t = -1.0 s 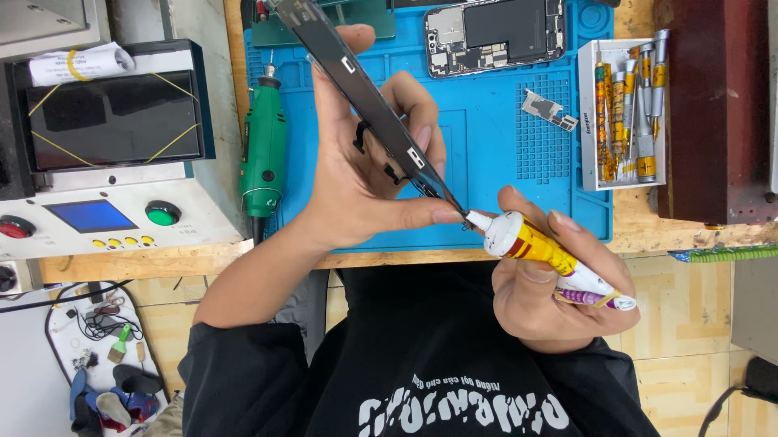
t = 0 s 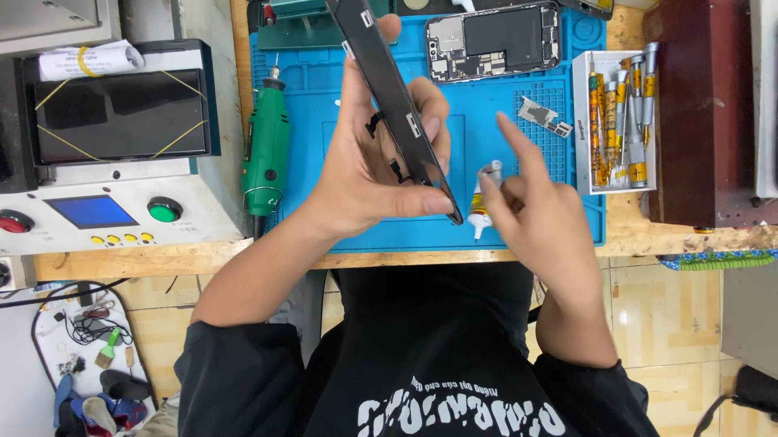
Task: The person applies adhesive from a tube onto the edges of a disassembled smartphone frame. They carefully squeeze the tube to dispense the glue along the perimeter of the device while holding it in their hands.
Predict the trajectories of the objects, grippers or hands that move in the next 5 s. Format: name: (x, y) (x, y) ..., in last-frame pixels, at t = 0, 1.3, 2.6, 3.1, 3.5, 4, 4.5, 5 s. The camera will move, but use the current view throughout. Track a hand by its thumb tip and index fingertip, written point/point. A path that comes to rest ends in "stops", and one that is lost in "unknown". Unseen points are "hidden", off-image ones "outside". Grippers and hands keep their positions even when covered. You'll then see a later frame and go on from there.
black smartphone screen assembly: (391, 95) (402, 87) (368, 94) (405, 75) (404, 70) (400, 74) (396, 84) (390, 85)
yellow and white glue tube: (485, 198) (406, 204) (406, 204) (406, 204) (406, 204) (406, 204) (406, 204) (425, 209)
left hand: (446, 204)/(390, 26) (450, 192)/(402, 27) (450, 198)/(373, 41) (461, 174)/(378, 25) (466, 171)/(405, 44) (461, 176)/(404, 53) (441, 177)/(402, 25) (433, 179)/(396, 21)
right hand: (483, 184)/(506, 117) (492, 210)/(464, 210) (466, 206)/(571, 183) (497, 166)/(585, 117) (480, 171)/(566, 122) (476, 182)/(561, 130) (428, 191)/(444, 165) (409, 204)/(412, 170)

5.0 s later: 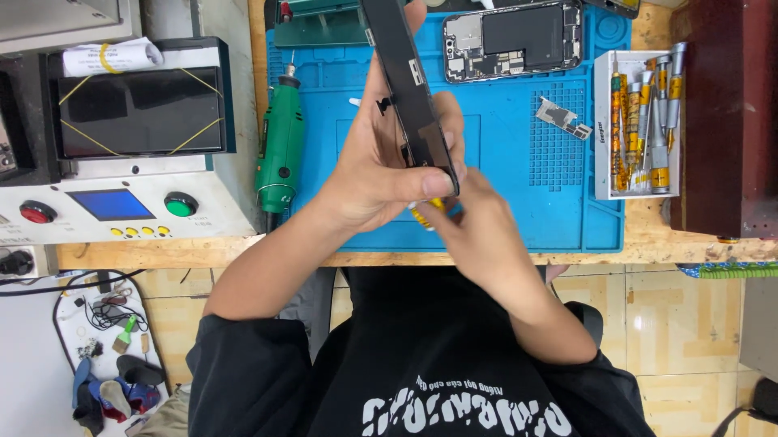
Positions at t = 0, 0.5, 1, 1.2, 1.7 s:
black smartphone screen assembly: (407, 83) (401, 91) (388, 96) stops
yellow and white glue tube: (438, 209) (627, 239) (578, 266) (579, 265) (566, 258)
left hand: (448, 180)/(415, 17) (459, 202)/(401, 11) (460, 215)/(393, 22) (464, 214)/(390, 19) (464, 210)/(386, 18)
right hand: (421, 203)/(425, 169) (644, 257)/(633, 191) (576, 246)/(571, 225) (574, 218)/(526, 197) (565, 278)/(562, 218)

